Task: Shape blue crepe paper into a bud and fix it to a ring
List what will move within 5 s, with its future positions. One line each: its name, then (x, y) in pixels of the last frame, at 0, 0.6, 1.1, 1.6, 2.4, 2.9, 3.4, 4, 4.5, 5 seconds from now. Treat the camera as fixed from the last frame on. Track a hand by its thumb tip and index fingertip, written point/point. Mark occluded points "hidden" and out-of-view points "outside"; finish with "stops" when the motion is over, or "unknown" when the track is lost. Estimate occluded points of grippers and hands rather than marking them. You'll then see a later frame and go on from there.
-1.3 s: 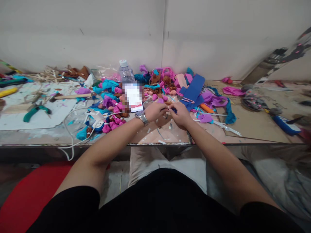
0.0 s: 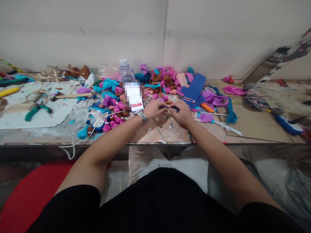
small twisted blue crepe paper bud: (175, 109) (175, 109) (169, 106) (170, 107) (169, 108) (175, 107) stops
left hand: (168, 109)/(168, 111) (172, 109)/(169, 113) (172, 107)/(168, 110) (172, 107)/(170, 110) (170, 103)/(168, 112) (169, 106)/(169, 111) stops

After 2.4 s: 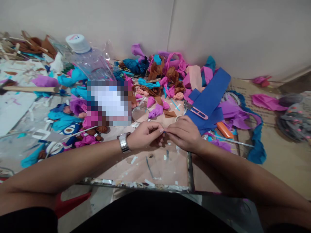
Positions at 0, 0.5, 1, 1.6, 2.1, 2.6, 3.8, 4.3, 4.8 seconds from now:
small twisted blue crepe paper bud: (166, 132) (174, 131) (176, 131) (176, 131) (176, 130) (176, 130) (176, 131) stops
left hand: (168, 129)/(163, 138) (165, 130)/(165, 134) (165, 131)/(166, 133) (164, 132)/(166, 132) (166, 132)/(167, 133) (165, 132)/(167, 133) (166, 131)/(163, 137) stops
right hand: (167, 133)/(164, 132) (167, 131)/(165, 131) (167, 131)/(167, 131) (167, 130)/(168, 131) (170, 129)/(170, 130) (170, 129)/(171, 130) (167, 130)/(167, 130) (167, 131)/(165, 130) (167, 132)/(164, 132)

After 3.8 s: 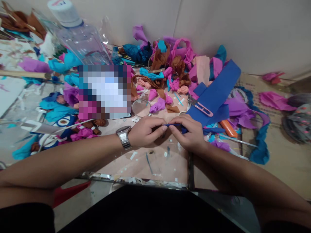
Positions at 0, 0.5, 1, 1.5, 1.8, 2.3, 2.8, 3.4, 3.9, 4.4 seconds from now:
left hand: (169, 128)/(165, 134) (168, 128)/(165, 134) (168, 127)/(164, 134) (168, 127)/(166, 133) (168, 129)/(167, 131) (167, 129)/(165, 131) (169, 133)/(164, 130) (167, 126)/(165, 131) (169, 125)/(164, 133) (167, 134)/(167, 132)

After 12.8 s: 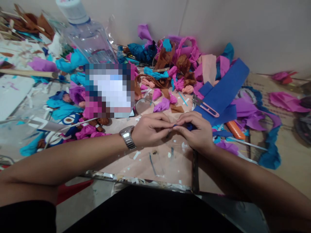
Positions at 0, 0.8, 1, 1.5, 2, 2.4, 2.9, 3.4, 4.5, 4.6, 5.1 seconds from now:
left hand: (174, 130)/(179, 127) (172, 133)/(182, 128) (174, 136)/(180, 131) (174, 128)/(173, 131) (173, 129)/(174, 130) (173, 127)/(171, 131) (173, 127)/(172, 128) (173, 128)/(173, 128) (174, 130)/(175, 130) (175, 130)/(175, 129) (173, 123)/(171, 125)
right hand: (172, 126)/(177, 125) (171, 130)/(177, 129) (170, 131)/(177, 129) (168, 131)/(175, 128) (171, 127)/(175, 126) (171, 129)/(170, 124) (171, 129)/(173, 125) (171, 129)/(174, 126) (169, 132)/(175, 128) (169, 132)/(176, 128) (174, 129)/(174, 125)

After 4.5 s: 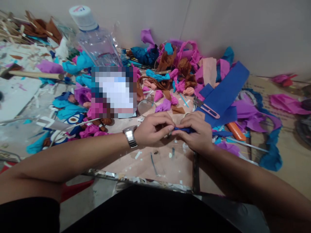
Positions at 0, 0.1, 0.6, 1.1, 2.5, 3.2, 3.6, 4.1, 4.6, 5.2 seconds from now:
left hand: (175, 130)/(176, 130) (176, 131)/(176, 130) (174, 124)/(172, 126) (173, 122)/(171, 126) (175, 127)/(174, 126) (175, 126)/(174, 122) (176, 128)/(174, 126) (175, 128)/(175, 124) (176, 134)/(175, 131) (177, 133)/(174, 131)
right hand: (170, 133)/(177, 128) (170, 132)/(177, 128) (175, 130)/(175, 126) (176, 129)/(177, 126) (176, 126)/(172, 122) (175, 125)/(173, 122) (175, 126)/(174, 122) (176, 126)/(178, 125) (176, 129)/(174, 126) (177, 128)/(173, 126)

